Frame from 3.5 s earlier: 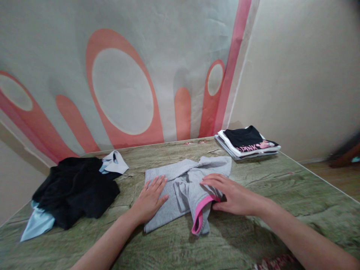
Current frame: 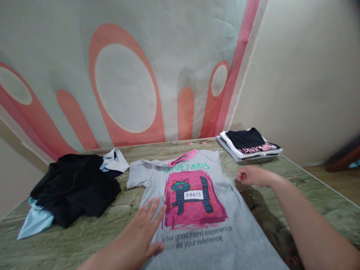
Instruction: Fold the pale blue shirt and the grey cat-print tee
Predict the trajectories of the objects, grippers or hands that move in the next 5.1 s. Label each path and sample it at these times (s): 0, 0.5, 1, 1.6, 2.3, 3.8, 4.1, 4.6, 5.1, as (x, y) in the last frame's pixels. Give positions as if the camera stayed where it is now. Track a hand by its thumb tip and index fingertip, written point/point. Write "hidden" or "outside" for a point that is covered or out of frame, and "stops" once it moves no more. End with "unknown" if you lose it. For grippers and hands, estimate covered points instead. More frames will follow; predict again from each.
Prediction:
grey cat-print tee: (190, 201) (190, 206) (190, 207) (185, 206) (184, 205) (186, 196) (185, 197) (184, 202) (185, 206)
left hand: (160, 240)/(166, 208) (163, 166)/(164, 165) (155, 161)/(154, 164) (149, 159)/(149, 161) (147, 158)/(147, 159) (183, 171)/(183, 162) (172, 172)/(173, 162) (184, 214)/(185, 193) (136, 255)/(147, 223)
right hand: (243, 180)/(240, 178) (208, 159)/(207, 155) (210, 160)/(207, 155) (213, 166)/(207, 156) (215, 152)/(210, 150) (185, 169)/(184, 160) (197, 169)/(196, 159) (191, 222)/(184, 199) (234, 234)/(226, 208)

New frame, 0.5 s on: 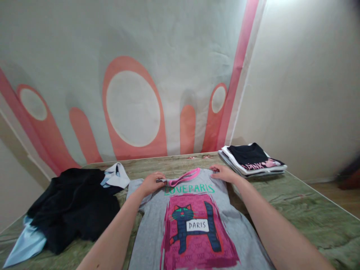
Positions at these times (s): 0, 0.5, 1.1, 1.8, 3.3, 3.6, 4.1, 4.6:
grey cat-print tee: (194, 229) (194, 230) (189, 228) (187, 227) (189, 216) (189, 217) (188, 224) (189, 228)
left hand: (166, 182)/(167, 181) (158, 176)/(157, 179) (152, 174)/(151, 175) (150, 173)/(150, 173) (186, 188)/(186, 177) (175, 188)/(176, 178) (188, 239)/(189, 214) outside/(148, 249)
right hand: (212, 175)/(211, 171) (214, 176)/(211, 170) (218, 183)/(210, 172) (219, 168)/(214, 166) (189, 185)/(187, 175) (200, 186)/(199, 175) (196, 249)/(188, 220) (246, 267)/(234, 233)

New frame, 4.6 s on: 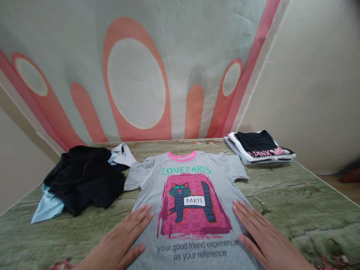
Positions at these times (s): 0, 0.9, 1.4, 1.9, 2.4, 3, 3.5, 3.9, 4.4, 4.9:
left hand: (142, 249)/(153, 219) (174, 163)/(168, 156) (171, 164)/(165, 156) (168, 161)/(165, 154) (172, 163)/(172, 157) (173, 165)/(169, 157) (173, 164)/(167, 156) (176, 164)/(175, 156) (175, 163)/(174, 155) (184, 162)/(179, 154)
right hand: (242, 238)/(234, 211) (194, 163)/(199, 154) (200, 164)/(203, 155) (203, 162)/(202, 156) (200, 164)/(198, 157) (200, 163)/(202, 156) (200, 162)/(201, 154) (192, 164)/(191, 155) (194, 163)/(193, 155) (188, 161)/(188, 155)

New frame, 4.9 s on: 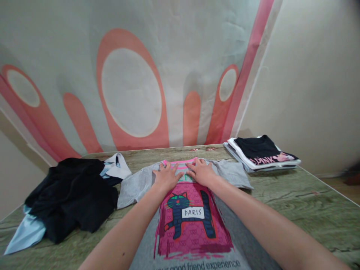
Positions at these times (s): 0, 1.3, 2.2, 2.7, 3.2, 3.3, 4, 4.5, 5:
grey cat-print tee: (191, 217) (191, 214) (185, 182) stops
left hand: (183, 172)/(178, 164) (168, 262)/(173, 224) (162, 242)/(171, 229) (161, 240)/(166, 238) (166, 239)/(169, 239) (165, 236)/(169, 236) (158, 221)/(155, 227) (151, 232)/(152, 236) (146, 243)/(146, 245)
right hand: (187, 171)/(187, 164) (223, 250)/(214, 215) (222, 228)/(211, 214) (219, 232)/(214, 230) (216, 229)/(212, 229) (217, 224)/(214, 225) (220, 210)/(226, 218) (228, 224)/(229, 226) (236, 232)/(236, 235)

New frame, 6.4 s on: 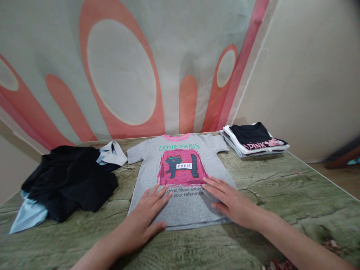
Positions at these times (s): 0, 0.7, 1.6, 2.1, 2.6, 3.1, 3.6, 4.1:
grey cat-print tee: (182, 170) (183, 177) (183, 184) (184, 189) (185, 197) (188, 201) (187, 200) (186, 198)
left hand: (165, 223)/(172, 197) (162, 236)/(175, 212) (162, 223)/(165, 196) (158, 209)/(162, 207) (157, 206)/(162, 196) (158, 206)/(165, 199) (156, 204)/(161, 187) (154, 201)/(155, 182)
right hand: (214, 203)/(203, 188) (216, 217)/(209, 220) (219, 196)/(211, 181) (222, 190)/(215, 185) (223, 188)/(215, 185) (224, 187)/(216, 183) (222, 189)/(214, 187) (225, 187)/(216, 182)

